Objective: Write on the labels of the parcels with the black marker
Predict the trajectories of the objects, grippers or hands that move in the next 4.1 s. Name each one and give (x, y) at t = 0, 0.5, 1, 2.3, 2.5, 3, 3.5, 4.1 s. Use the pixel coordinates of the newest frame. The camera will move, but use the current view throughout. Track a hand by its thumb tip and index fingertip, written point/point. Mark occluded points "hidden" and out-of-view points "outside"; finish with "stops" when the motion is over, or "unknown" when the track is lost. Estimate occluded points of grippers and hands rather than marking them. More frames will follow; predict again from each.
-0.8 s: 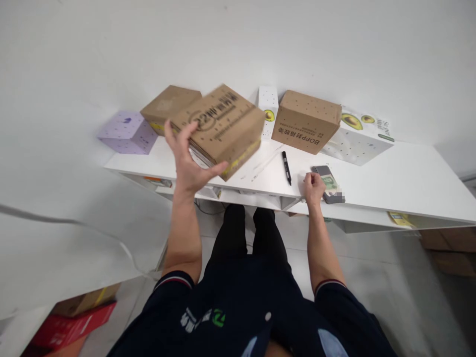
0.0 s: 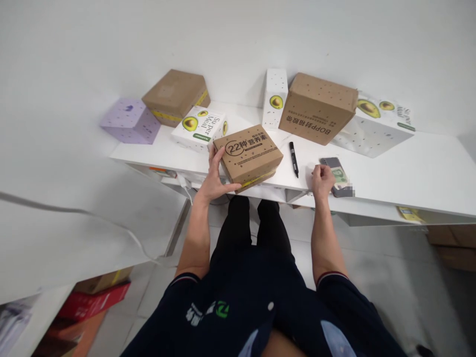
brown cardboard parcel with yellow tape and 22 logo: (248, 158) (251, 157) (256, 159) (257, 157) (257, 153) (258, 149) (260, 151) (264, 152)
black marker: (294, 159) (294, 159) (294, 159) (292, 155) (292, 154) (302, 149) (309, 146) (349, 143)
left hand: (242, 188)/(225, 148) (242, 177)/(225, 143) (222, 152)/(223, 140) (256, 180)/(243, 151) (256, 175)/(243, 147) (252, 177)/(231, 153) (242, 167)/(232, 151) (253, 171)/(245, 156)
right hand: (318, 167)/(315, 168) (296, 172)/(292, 166) (277, 179)/(286, 158) (289, 165)/(294, 163) (293, 164)/(295, 163) (299, 160)/(297, 163) (307, 156)/(302, 162) (340, 152)/(323, 154)

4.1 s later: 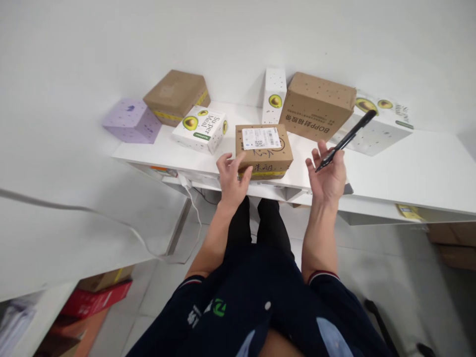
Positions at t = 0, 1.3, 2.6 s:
black marker: (345, 141) (294, 134) (325, 137)
right hand: (337, 150)/(321, 152) (262, 140)/(265, 146) (305, 139)/(306, 149)

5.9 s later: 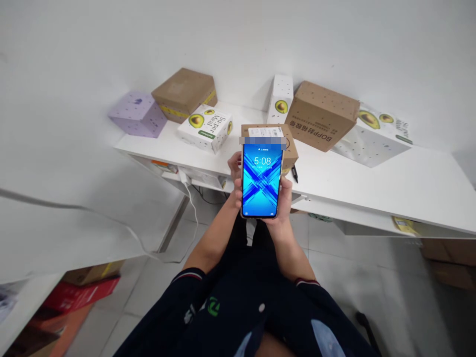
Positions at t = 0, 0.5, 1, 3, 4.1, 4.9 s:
brown cardboard parcel with yellow tape and 22 logo: hidden (263, 141) (268, 149) (354, 83) stops
small white Super Meal avocado box: (205, 127) (205, 127) (205, 127) (215, 133) (259, 167) (262, 162)
smartphone with banknote in its case: hidden (282, 178) (320, 173) (325, 179) stops

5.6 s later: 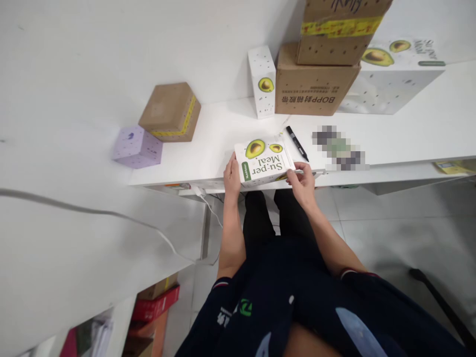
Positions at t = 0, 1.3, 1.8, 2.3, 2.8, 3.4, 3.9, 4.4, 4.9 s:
small white Super Meal avocado box: (263, 162) (269, 156) (232, 141) (233, 144) (266, 156) (265, 150) (265, 149) (260, 150) (259, 148)
black marker: (297, 144) (293, 136) (292, 137) (292, 138) (291, 137) (295, 134) (329, 123) (281, 139) (284, 142)
left hand: (235, 160)/(236, 153) (248, 170)/(246, 172) (240, 169)/(205, 156) (240, 173)/(211, 155) (257, 187)/(262, 177) (260, 181)/(261, 170) (264, 179)/(262, 165) (268, 178)/(263, 164) (268, 177)/(262, 164)
right hand: (288, 170)/(292, 168) (294, 145)/(298, 145) (293, 146)/(298, 145) (293, 146)/(298, 145) (294, 146)/(298, 145) (297, 144)/(299, 146) (327, 119)/(320, 133) (262, 140)/(265, 137) (261, 145)/(261, 149)

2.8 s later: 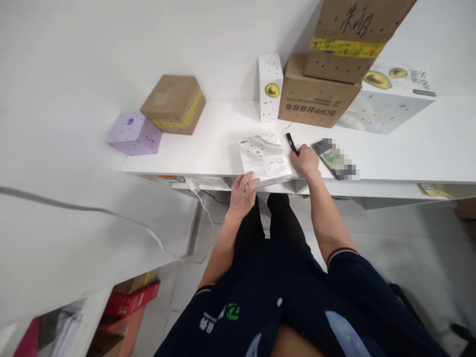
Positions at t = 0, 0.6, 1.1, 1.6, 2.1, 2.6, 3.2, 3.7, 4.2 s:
small white Super Meal avocado box: (265, 159) (265, 153) (265, 152) (260, 152) (259, 150) (260, 151) (260, 151) (260, 150) (264, 151)
black marker: (292, 144) (295, 141) (328, 135) (281, 144) (283, 146) (282, 144) (281, 145) (285, 144) (293, 142)
left hand: (252, 188)/(259, 179) (256, 183)/(259, 172) (260, 181)/(261, 167) stops
right hand: (293, 153)/(297, 153) (296, 151)/(298, 154) (327, 130)/(319, 143) (264, 142)/(267, 140) (262, 147)/(261, 151) (261, 152)/(265, 157) (260, 153)/(265, 158) (261, 148)/(267, 155) (293, 149)/(300, 151)

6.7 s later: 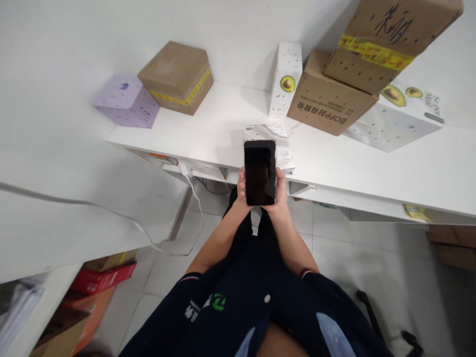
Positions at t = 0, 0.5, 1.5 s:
small white Super Meal avocado box: (274, 143) (274, 142) (259, 141)
smartphone with banknote in its case: (260, 173) (259, 174) (279, 171)
right hand: (275, 165)/(250, 167) (273, 167)/(250, 167) (296, 163)/(271, 161)

